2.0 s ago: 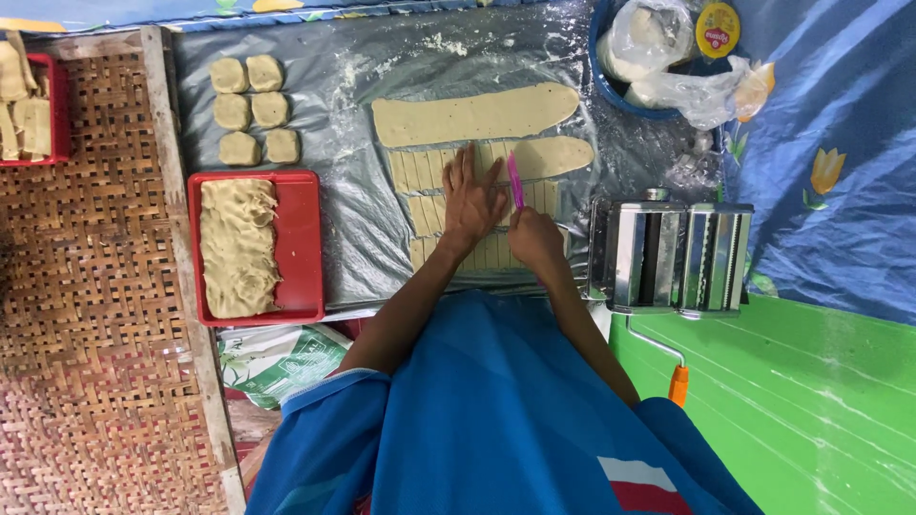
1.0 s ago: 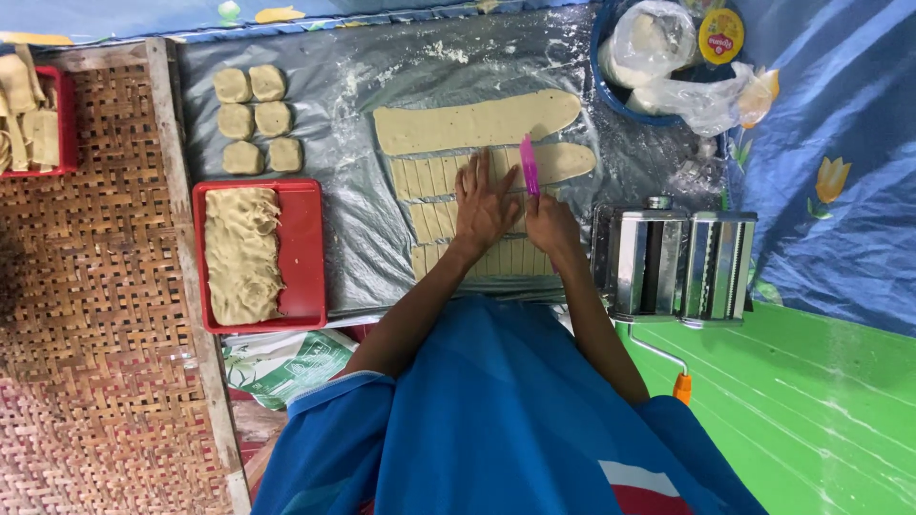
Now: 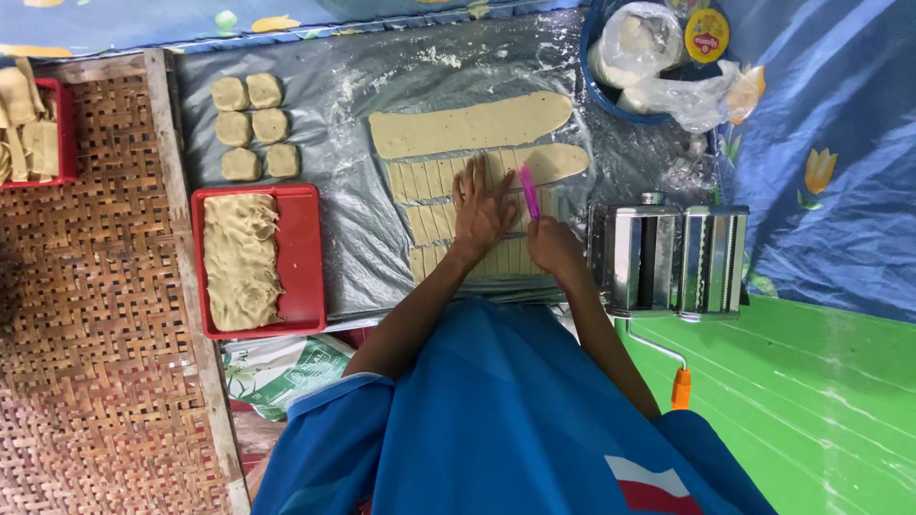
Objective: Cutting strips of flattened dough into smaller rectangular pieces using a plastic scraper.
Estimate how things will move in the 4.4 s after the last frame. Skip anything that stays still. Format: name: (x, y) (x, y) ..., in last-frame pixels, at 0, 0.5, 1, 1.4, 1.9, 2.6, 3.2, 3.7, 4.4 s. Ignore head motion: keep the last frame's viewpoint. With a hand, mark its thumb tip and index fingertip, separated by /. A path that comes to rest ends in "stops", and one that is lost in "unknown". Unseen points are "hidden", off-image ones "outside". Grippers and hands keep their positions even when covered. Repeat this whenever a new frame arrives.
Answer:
pink plastic scraper: (530, 193) (531, 196) (529, 169) (537, 167) (532, 167) (540, 194) (538, 179) (549, 166) (546, 164)
right hand: (531, 220)/(536, 234) (530, 226)/(539, 243) (533, 198)/(536, 214) (537, 197)/(544, 211) (531, 201)/(535, 212) (542, 221)/(545, 238) (537, 207)/(538, 226) (548, 194)/(554, 211) (547, 192)/(549, 211)

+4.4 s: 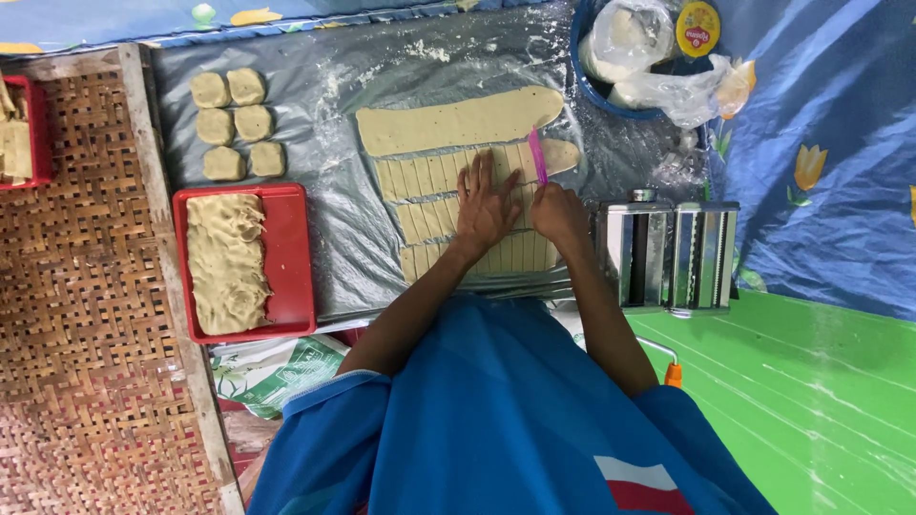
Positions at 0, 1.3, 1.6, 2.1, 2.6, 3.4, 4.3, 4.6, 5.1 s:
pink plastic scraper: (538, 159) (548, 170) (555, 162) (553, 160) (555, 166) (563, 191) (556, 155) (556, 154) (560, 172)
right hand: (540, 187)/(543, 206) (546, 198)/(553, 212) (555, 198)/(561, 198) (556, 198)/(561, 200) (558, 213)/(566, 204) (562, 230)/(564, 234) (555, 196)/(563, 190) (558, 187)/(560, 189) (550, 222)/(563, 209)

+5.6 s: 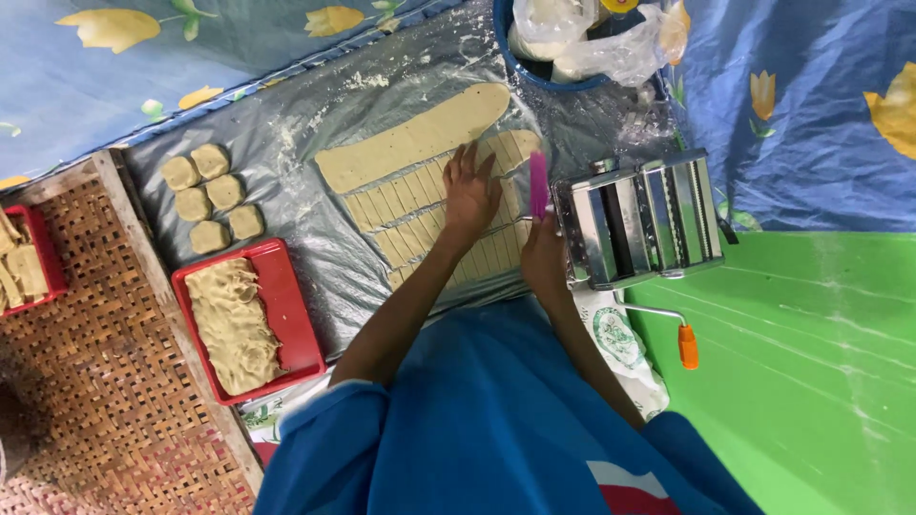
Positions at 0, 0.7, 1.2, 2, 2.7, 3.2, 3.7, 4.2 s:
pink plastic scraper: (538, 185) (553, 227) (540, 228) (401, 264) (358, 285) (343, 309) (353, 291) (357, 293)
rounded dough scrap: (530, 142) (513, 120) (498, 100) (402, 308) (265, 321) (236, 312) hidden hidden
left hand: (495, 183)/(493, 158) (537, 143)/(536, 139) (502, 97)/(499, 99) (414, 317)/(409, 305) (271, 315)/(269, 319) (255, 300)/(251, 304) (251, 266)/(216, 261) (238, 272)/(237, 266)
right hand: (535, 222)/(535, 220) (552, 259)/(549, 263) (541, 260)/(538, 271) (401, 294)/(408, 291) (370, 324)/(370, 317) (358, 332)/(361, 332) (369, 317)/(371, 317) (373, 319)/(376, 319)

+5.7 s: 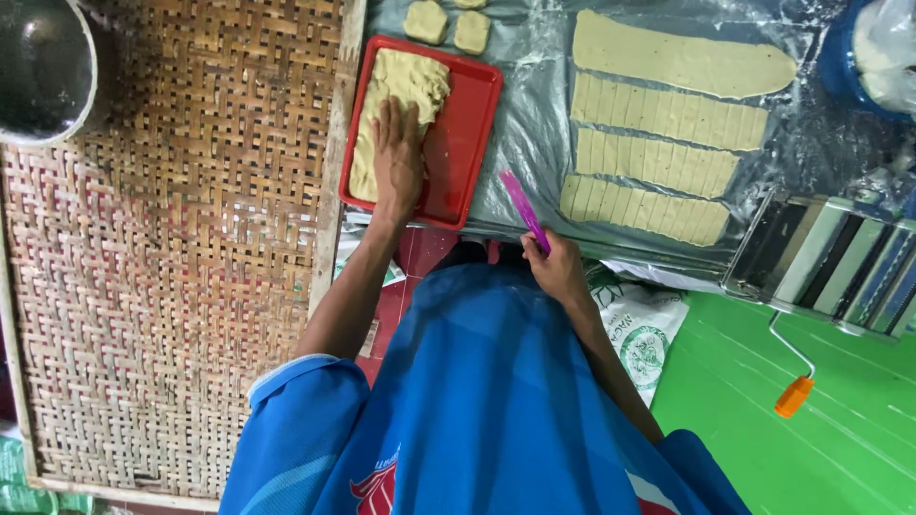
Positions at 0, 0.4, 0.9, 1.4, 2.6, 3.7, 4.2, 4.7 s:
pink plastic scraper: (524, 209) (522, 208) (532, 213) (527, 216) (520, 217) (559, 67) (561, 73) (561, 95)
left hand: (419, 136)/(412, 106) (426, 115)/(403, 98) (407, 116)/(400, 96) (430, 142)/(407, 104) (419, 106)/(410, 60) (471, 121)/(480, 93) (540, 106)/(553, 72) (544, 102)/(553, 70)
right hand: (523, 241)/(523, 240) (522, 242)/(523, 240) (531, 242)/(529, 244) (526, 247)/(527, 246) (519, 248)/(519, 247) (549, 109)/(556, 108) (547, 114)/(557, 117) (547, 143)/(565, 133)

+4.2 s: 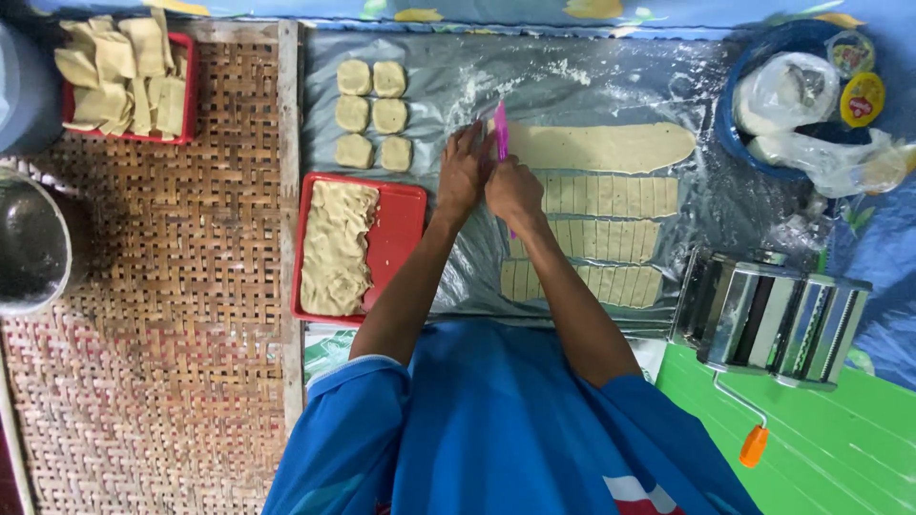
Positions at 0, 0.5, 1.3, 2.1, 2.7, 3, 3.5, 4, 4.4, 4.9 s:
pink plastic scraper: (502, 133) (505, 153) (505, 178) (507, 210) (515, 220) (511, 217) (484, 219) (457, 218) (458, 221) (474, 211)
thin dough trimming: hidden hidden (491, 124) (482, 120) (486, 125) (460, 129) (332, 228) hidden hidden hidden
left hand: (490, 163)/(495, 133) (493, 160)/(494, 132) (489, 149)/(491, 124) (476, 127)/(484, 98) (485, 128)/(484, 122) (462, 131)/(456, 128) (332, 220)/(327, 208) (337, 214)/(342, 217) (362, 224)/(353, 222) (354, 216)/(345, 215)
right hand: (496, 170)/(507, 171) (499, 196)/(516, 184) (503, 219)/(505, 218) (514, 240)/(515, 255) (523, 249)/(518, 262) (521, 246)/(517, 252) (499, 250)/(504, 256) (472, 251)/(479, 261) (473, 254)/(481, 264) (486, 247)/(492, 260)

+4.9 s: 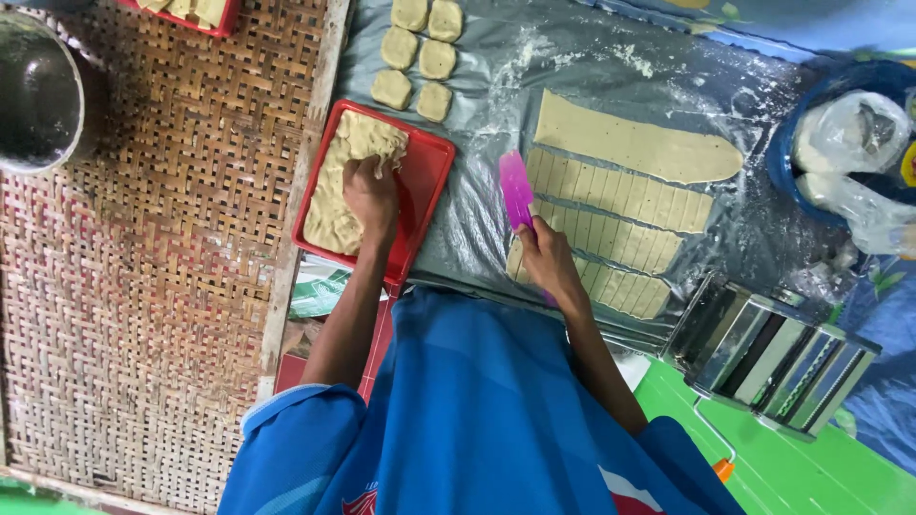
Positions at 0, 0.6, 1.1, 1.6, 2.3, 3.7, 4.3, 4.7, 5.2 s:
pink plastic scraper: (517, 190) (554, 182) (565, 153) (557, 133) (554, 125) (545, 175) (550, 141) (562, 125) (562, 137)
left hand: (389, 167)/(380, 163) (461, 176)/(476, 169) (528, 158)/(535, 126) (535, 143)/(548, 112) (536, 142)/(545, 117) (533, 142)/(542, 118) (531, 144)/(540, 120) (535, 153)/(550, 127) (542, 164)/(553, 129)
right hand: (520, 230)/(521, 244) (547, 217)/(538, 225) (554, 184)/(556, 194) (553, 167)/(561, 169) (528, 169)/(549, 167) (532, 215)/(542, 220) (530, 185)/(547, 186) (551, 162)/(560, 169) (549, 173)/(555, 181)

